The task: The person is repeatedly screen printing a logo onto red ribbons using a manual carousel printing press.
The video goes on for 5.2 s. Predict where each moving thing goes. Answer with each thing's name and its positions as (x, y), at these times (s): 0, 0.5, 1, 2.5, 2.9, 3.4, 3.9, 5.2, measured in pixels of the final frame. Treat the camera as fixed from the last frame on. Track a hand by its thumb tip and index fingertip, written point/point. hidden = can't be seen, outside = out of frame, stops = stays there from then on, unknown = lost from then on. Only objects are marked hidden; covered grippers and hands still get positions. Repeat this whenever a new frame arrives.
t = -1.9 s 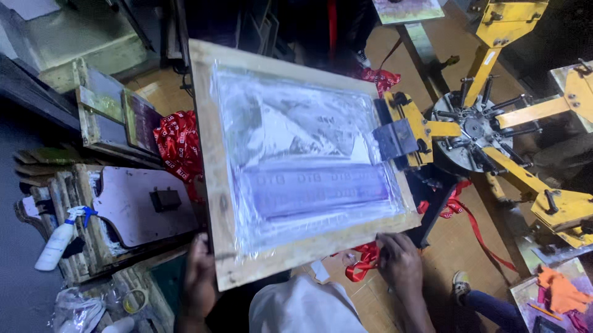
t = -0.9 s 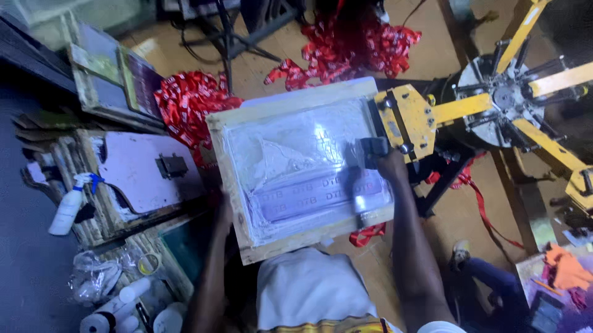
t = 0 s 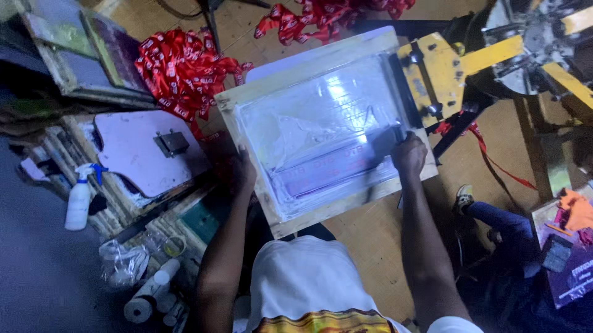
wooden-framed printing screen: (326, 132) (329, 129) (323, 129) (322, 131) (325, 127) (328, 126) (326, 137) (399, 84)
small dark squeegee: (389, 141) (280, 194) (395, 153) (272, 190) (334, 157) (400, 112) (509, 63) (509, 63)
left hand: (247, 163)/(241, 153) (245, 159)/(246, 151) (244, 142)/(255, 158) (241, 142)/(251, 156) (246, 144)/(247, 141) (270, 210)/(272, 201) (265, 205)/(282, 224) (290, 191)/(289, 189)
right hand: (399, 145)/(401, 136) (296, 199)/(294, 186) (404, 155)/(409, 146) (297, 195)/(301, 183) (352, 153)/(356, 146) (407, 108)/(420, 93) (282, 301)/(280, 286) (382, 176)/(383, 174)

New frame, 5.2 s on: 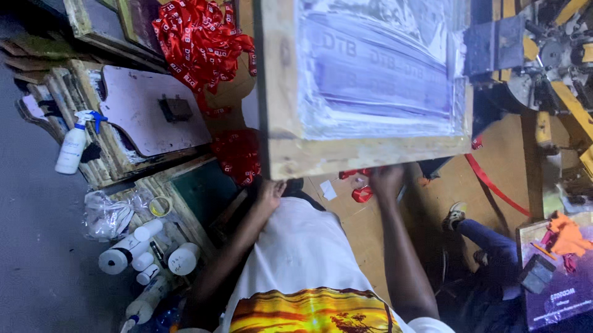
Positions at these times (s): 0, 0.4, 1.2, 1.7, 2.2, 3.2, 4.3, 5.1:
long red ribbon: hidden (350, 151) (353, 147) (327, 151) (300, 157) (290, 158) (284, 161) (328, 152)
left hand: (279, 172)/(279, 170) (280, 169)/(277, 165) (289, 156)/(289, 152) (193, 173)/(191, 174) (156, 179)/(162, 185) (142, 183)/(146, 188) (146, 188)/(153, 188) (232, 163)/(226, 165)
right hand: (372, 170)/(373, 168) (427, 136)/(428, 144) (431, 143)/(434, 141) (453, 135)/(452, 140) (423, 135)/(427, 136) (421, 135)/(427, 143) (423, 134)/(427, 142) (347, 162)/(350, 153)

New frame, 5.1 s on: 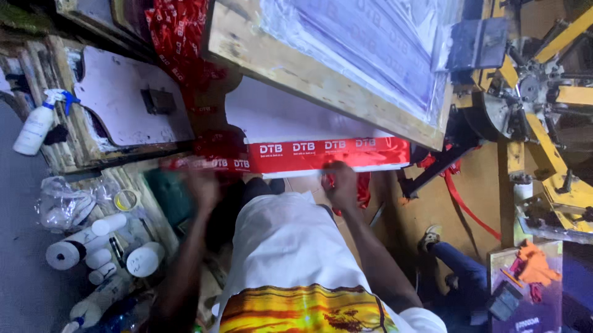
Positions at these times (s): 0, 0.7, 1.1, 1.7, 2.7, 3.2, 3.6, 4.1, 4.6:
long red ribbon: (310, 163) (325, 160) stops
long red ribbon: (326, 146) (331, 146) (332, 146) (339, 147) (281, 152) (267, 152) (267, 151) (266, 152) (272, 153)
left hand: (209, 162)/(202, 164) (238, 140)/(249, 150) (256, 151)/(252, 153) (277, 160)/(274, 163) (140, 168)/(140, 167) (109, 160)/(107, 166) (111, 159)/(108, 165) (111, 166)/(109, 169) (135, 156)/(131, 157)
right hand: (328, 174)/(332, 166) (409, 138)/(403, 142) (416, 141)/(407, 144) (404, 166)/(413, 156) (409, 151)/(415, 148) (408, 142)/(412, 149) (408, 143)/(412, 151) (407, 143)/(412, 152) (405, 145)/(417, 153)

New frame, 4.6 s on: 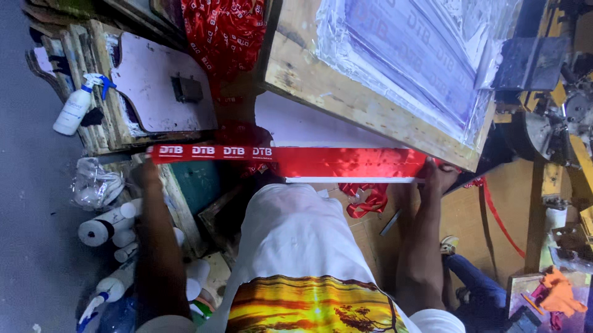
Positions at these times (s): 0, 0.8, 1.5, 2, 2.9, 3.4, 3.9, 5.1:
wooden-framed printing screen: (398, 51) (398, 51) (404, 33) (344, 133) (331, 135) (330, 135) (333, 128) (332, 121)
small dark squeegee: (526, 63) (526, 63) (526, 63) (526, 63) (392, 129) (358, 161) (379, 155) (291, 163)
long red ribbon: (292, 154) (333, 153) (320, 149) stops
left hand: (160, 147)/(156, 148) (279, 166)/(272, 152) (280, 174)/(287, 174) (247, 168)/(244, 168) (235, 118)/(236, 123) (250, 114)/(252, 124) (253, 121)/(256, 126) (251, 116)/(254, 127)
right hand: (430, 156)/(443, 166) (386, 160)/(382, 156) (390, 174)/(402, 163) (390, 215)/(387, 215) (392, 128)/(399, 122) (355, 170)/(364, 156) (390, 163)/(397, 159) (303, 188)/(315, 175)

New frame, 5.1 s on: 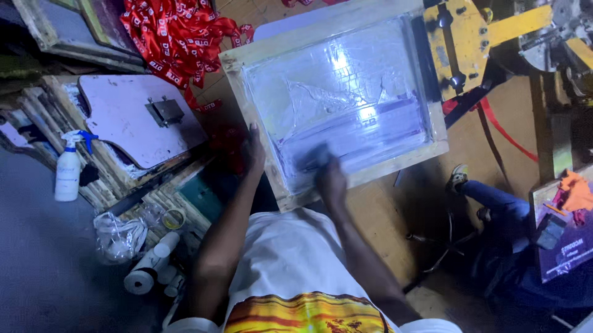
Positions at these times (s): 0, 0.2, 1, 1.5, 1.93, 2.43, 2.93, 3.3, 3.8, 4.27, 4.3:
wooden-framed printing screen: (335, 102) (335, 98) (341, 100) (341, 101) (338, 102) (345, 105) (417, 104) (432, 89) outside stops
small dark squeegee: (315, 159) (286, 175) (359, 138) (299, 158) (418, 81) (541, 43) stops
long red ribbon: (324, 143) (324, 143) (324, 143) (324, 143) (324, 143) (324, 143) (324, 143) (324, 143) (324, 143) (360, 134) (359, 130)
left hand: (254, 124)/(257, 132) (253, 122)/(255, 129) (260, 132)/(262, 132) (259, 128)/(260, 124) (261, 162)/(260, 151) (282, 171)/(282, 186) (305, 182)/(306, 182) (298, 171)/(300, 169) (301, 168)/(299, 165) (299, 170)/(295, 164) (297, 171)/(294, 165)
right hand: (325, 175)/(331, 158) (295, 186)/(295, 167) (365, 141)/(369, 135) (323, 156)/(326, 145) (424, 75)/(432, 65) (343, 162)/(341, 139) (363, 287)/(368, 283) (411, 264)/(407, 282) (374, 166)/(377, 167) (447, 98)/(440, 95) (450, 101)/(443, 99)

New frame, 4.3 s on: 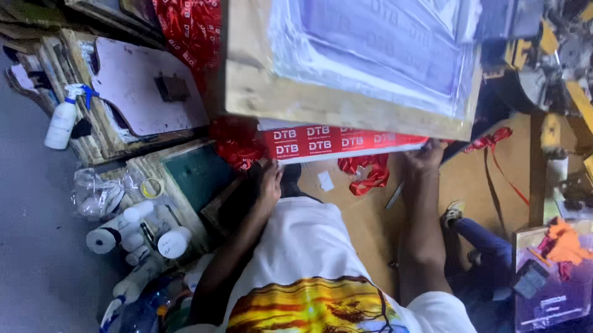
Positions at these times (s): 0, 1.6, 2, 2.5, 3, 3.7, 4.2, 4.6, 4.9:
long red ribbon: (347, 143) (299, 149) (292, 152) (291, 152) (287, 152) stops
left hand: (272, 167)/(271, 161) (159, 162)/(159, 168) (139, 165)/(150, 172) (135, 168)/(147, 177) (137, 166)/(151, 172) (135, 163)/(146, 167) (143, 168)/(154, 173) (142, 179)/(142, 182) (136, 171)/(144, 173)
right hand: (432, 126)/(428, 124) (428, 137)/(431, 138) (423, 133)/(425, 139) (426, 132)/(427, 136) (427, 142)/(431, 139) (428, 136)/(430, 140) stops

